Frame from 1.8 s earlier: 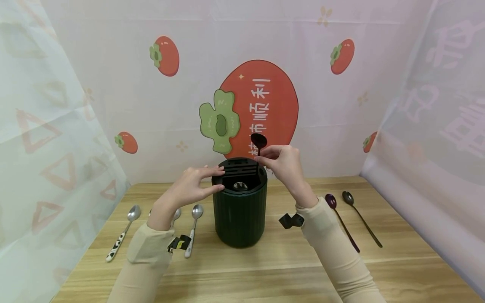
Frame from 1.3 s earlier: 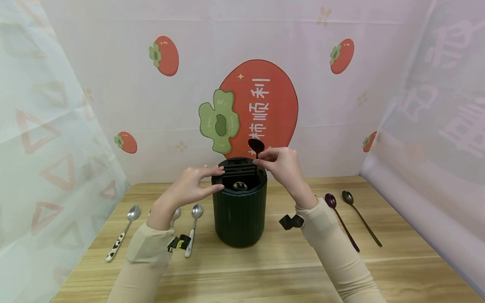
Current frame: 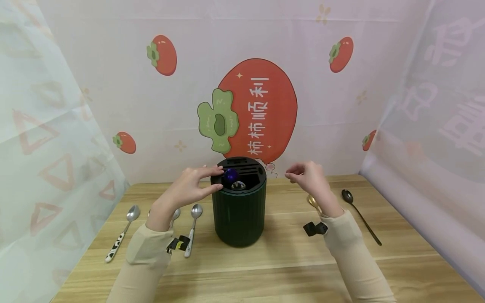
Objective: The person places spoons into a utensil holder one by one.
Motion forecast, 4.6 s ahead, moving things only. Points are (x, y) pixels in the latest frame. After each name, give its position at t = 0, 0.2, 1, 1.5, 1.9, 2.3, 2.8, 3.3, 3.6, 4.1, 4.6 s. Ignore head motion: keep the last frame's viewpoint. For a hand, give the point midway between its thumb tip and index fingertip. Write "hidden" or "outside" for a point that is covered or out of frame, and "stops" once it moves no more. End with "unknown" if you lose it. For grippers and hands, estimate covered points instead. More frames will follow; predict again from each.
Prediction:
gold spoon: (313, 203) (313, 203) (313, 203) (313, 203) (313, 203) (313, 203) (313, 203) (324, 221) stops
right hand: (286, 175) (291, 178) (307, 189) (315, 197) (320, 203) (322, 209) (320, 213) (321, 215) (321, 215) (320, 215) (321, 211)

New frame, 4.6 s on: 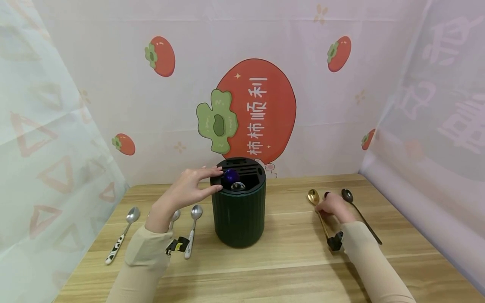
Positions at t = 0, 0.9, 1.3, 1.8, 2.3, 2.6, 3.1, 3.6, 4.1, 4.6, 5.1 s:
gold spoon: (321, 218) (320, 215) (318, 213) (315, 210) (310, 206) (308, 202) (303, 194) (299, 185) (294, 177) (288, 170) (284, 159)
right hand: (321, 210) (318, 207) (316, 205) (311, 201) (307, 193) (305, 190) (302, 182) (297, 174) (292, 166) (287, 159) (284, 148)

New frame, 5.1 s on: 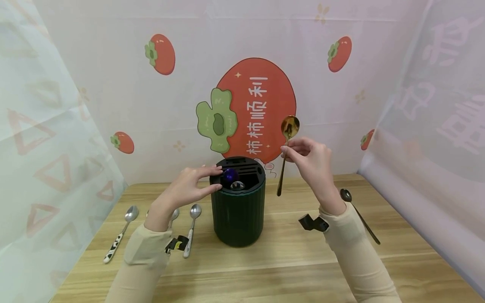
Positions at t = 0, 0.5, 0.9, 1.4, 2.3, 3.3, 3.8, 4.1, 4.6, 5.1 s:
gold spoon: (284, 159) (280, 151) (275, 146) (270, 142) (262, 149) (258, 156) (257, 160) (258, 162) (256, 164) (254, 164)
right hand: (284, 148) (281, 138) (275, 136) (271, 132) (261, 141) (256, 148) (256, 153) (256, 156) (254, 161) (252, 165)

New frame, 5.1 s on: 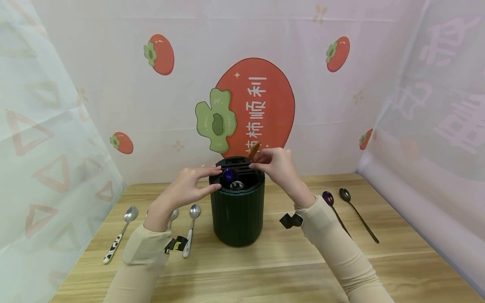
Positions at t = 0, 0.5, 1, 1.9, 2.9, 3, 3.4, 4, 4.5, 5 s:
gold spoon: (253, 163) (244, 173) stops
right hand: (251, 165) (269, 163) (286, 169) (309, 181) (325, 195) (327, 196) (332, 203) (335, 211) (337, 214) (338, 215)

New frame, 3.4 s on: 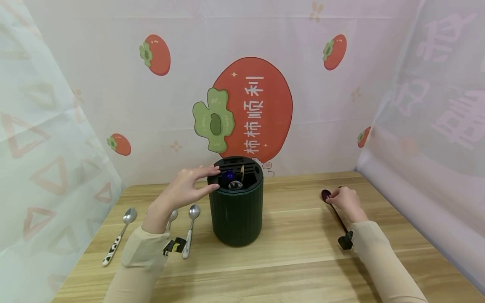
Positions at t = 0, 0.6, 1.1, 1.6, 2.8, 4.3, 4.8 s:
purple metal spoon: (339, 218) (339, 218) (341, 218) (341, 218) (340, 219) (334, 211) (329, 206)
right hand: (331, 201) (334, 209) (336, 212) (337, 213) (335, 213) (329, 204) (324, 195)

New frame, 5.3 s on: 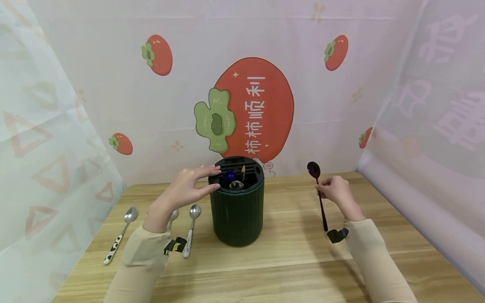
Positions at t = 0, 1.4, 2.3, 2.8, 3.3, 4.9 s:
purple metal spoon: (321, 199) (309, 186) (298, 179) (295, 174) (287, 171) (278, 154)
right hand: (318, 189) (308, 177) (298, 171) (294, 167) (288, 164) (278, 144)

